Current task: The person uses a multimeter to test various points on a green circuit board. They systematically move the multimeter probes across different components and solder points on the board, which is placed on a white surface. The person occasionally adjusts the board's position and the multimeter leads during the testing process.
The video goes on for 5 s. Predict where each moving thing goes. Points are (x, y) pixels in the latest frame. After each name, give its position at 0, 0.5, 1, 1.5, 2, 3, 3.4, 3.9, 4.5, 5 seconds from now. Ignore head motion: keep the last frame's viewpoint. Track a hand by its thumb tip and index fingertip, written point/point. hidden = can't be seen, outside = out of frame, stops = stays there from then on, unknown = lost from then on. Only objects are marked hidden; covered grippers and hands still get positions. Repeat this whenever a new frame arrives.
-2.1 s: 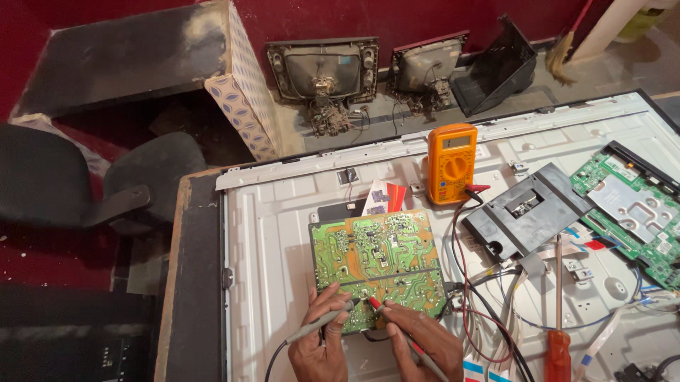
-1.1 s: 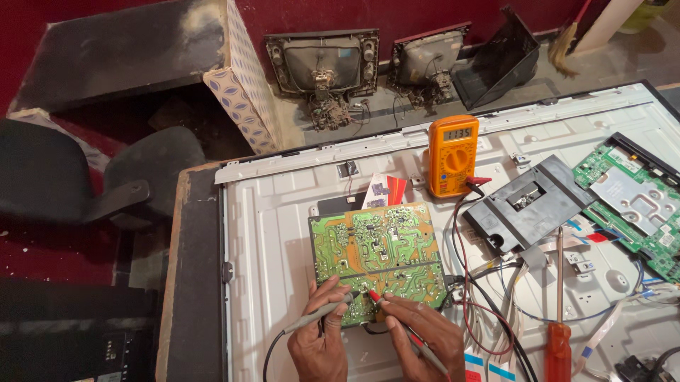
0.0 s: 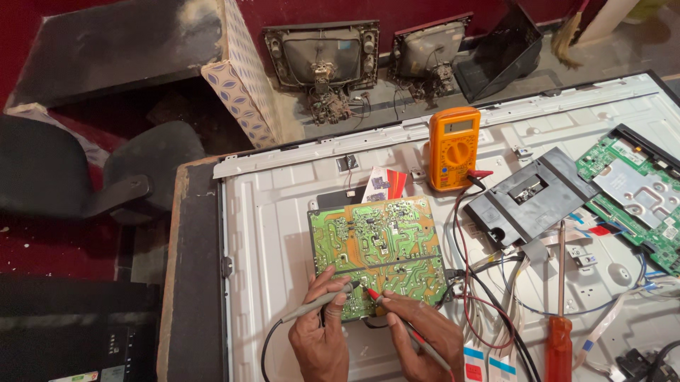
grey multimeter probe with black tip: (318, 302) (319, 301) (320, 298) (318, 297) (319, 297) (321, 303) (322, 301) (320, 301) (319, 303) (281, 341)
grey multimeter probe with red tip: (409, 328) (407, 331) (408, 329) (411, 327) (412, 326) (420, 315) (420, 314) (417, 314) (414, 318) (429, 357)
left hand: (342, 293)/(343, 287) (342, 290)/(345, 284) (343, 289)/(345, 285) (342, 288)/(344, 283) (341, 288)/(344, 285) (346, 294)/(346, 287) (346, 293)/(348, 287) (345, 292)/(347, 288) (342, 293)/(345, 290) (308, 328)/(307, 317)
right hand: (392, 315)/(387, 300) (391, 315)/(386, 298) (392, 314)/(387, 297) (395, 311)/(391, 296) (397, 308)/(391, 293) (403, 300)/(396, 287) (400, 298)/(394, 287) (396, 301)/(390, 288) (392, 306)/(388, 293) (412, 339)/(407, 324)

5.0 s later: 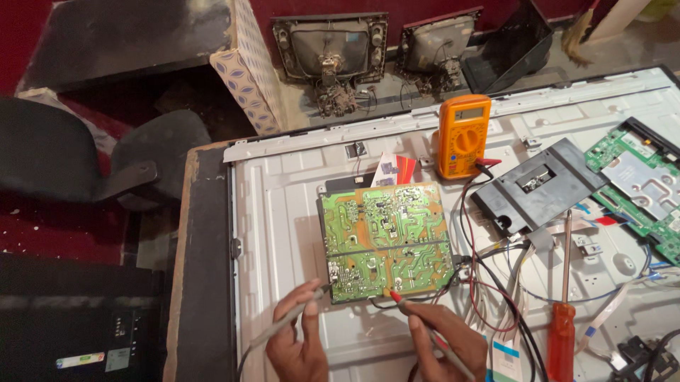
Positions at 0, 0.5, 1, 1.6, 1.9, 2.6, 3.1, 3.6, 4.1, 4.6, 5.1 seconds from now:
grey multimeter probe with black tip: (288, 316) (325, 354) (346, 357) (357, 347) stops
grey multimeter probe with red tip: (431, 334) (402, 357) (401, 358) (402, 355) (400, 337) (408, 312) (412, 304) (406, 301) (410, 316) (413, 326) (414, 331)
left hand: (313, 306)/(313, 296) (319, 342)/(330, 329) (328, 333)/(331, 313) (334, 304)/(331, 301) stops
right hand: (415, 317)/(411, 303) (396, 351)/(390, 327) (392, 347)/(387, 323) (390, 343)/(386, 319) (386, 321)/(383, 295) (390, 299)/(387, 274) (392, 291)/(388, 266) (386, 290)/(381, 267) (390, 304)/(383, 284) (394, 313)/(388, 292) (395, 318)/(388, 298)

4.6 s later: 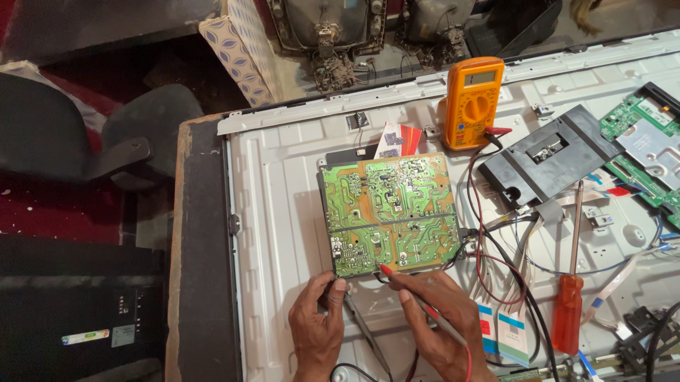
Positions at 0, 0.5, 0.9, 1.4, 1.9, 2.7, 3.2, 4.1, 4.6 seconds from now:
grey multimeter probe with red tip: (424, 306) (424, 311) (424, 312) (424, 312) (424, 313) (425, 293) (420, 284) (413, 293) (424, 336)
right hand: (403, 292)/(397, 271) (404, 297)/(397, 276) (404, 297)/(396, 276) (404, 296)/(396, 276) (404, 297)/(397, 274) (406, 278)/(401, 252) (401, 271)/(399, 247) (394, 280)/(389, 253) (406, 318)/(400, 312)

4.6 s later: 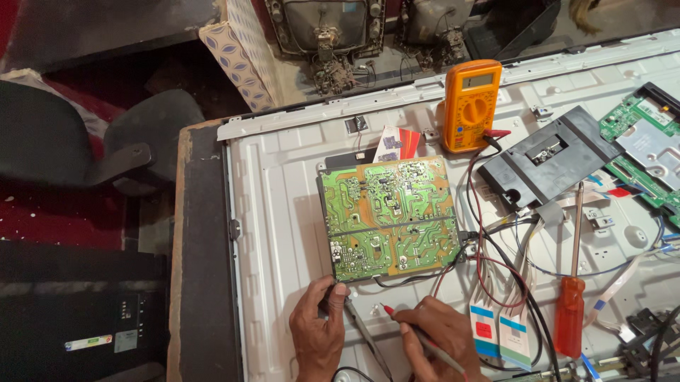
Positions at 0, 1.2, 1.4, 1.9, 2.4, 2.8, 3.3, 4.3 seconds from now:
grey multimeter probe with red tip: (424, 341) (417, 336) (411, 352) (421, 339) (431, 326) (429, 298) (425, 280) (425, 279)
left hand: (342, 285)/(336, 282) (341, 286)/(334, 279) (318, 292)/(310, 282) (305, 374)/(328, 359) (326, 288)/(313, 269) (341, 289)/(323, 257) stops
right hand: (406, 323)/(400, 317) (401, 322)/(395, 314) (397, 337)/(391, 324) (372, 350)/(370, 349) (415, 314)/(403, 272) (407, 280)/(408, 263) (405, 266)/(402, 250) (403, 265)/(400, 248)

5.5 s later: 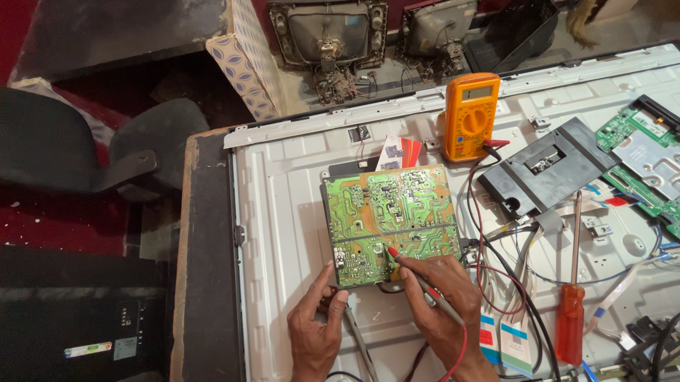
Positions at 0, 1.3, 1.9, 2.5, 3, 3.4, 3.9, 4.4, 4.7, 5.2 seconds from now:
grey multimeter probe with red tip: (427, 286) (400, 281) (388, 276) (423, 255) (409, 268) (412, 269) (398, 285) (392, 289) (391, 276) (420, 286)
right hand: (406, 273)/(404, 257) (379, 270)/(377, 251) (369, 267)/(367, 246) (400, 248)/(395, 237) (386, 259)/(383, 245) (390, 259)/(387, 242) (379, 275)/(377, 256) (374, 280)/(372, 254) (378, 272)/(374, 240) (407, 271)/(399, 254)

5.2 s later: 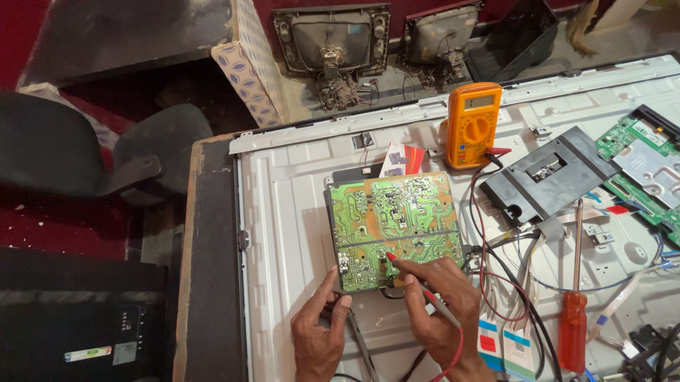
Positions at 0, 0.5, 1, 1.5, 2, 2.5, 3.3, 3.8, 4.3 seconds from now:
grey multimeter probe with red tip: (424, 291) (421, 288) (431, 293) (422, 297) (428, 298) (412, 289) (413, 300) (425, 313) (438, 315)
right hand: (411, 276)/(403, 259) (407, 274)/(400, 255) (419, 280)/(409, 263) (409, 283)/(401, 267) (416, 282)/(409, 265) (398, 280)/(394, 258) (399, 289)/(394, 267) (409, 295)/(397, 281) (424, 299)/(415, 283)

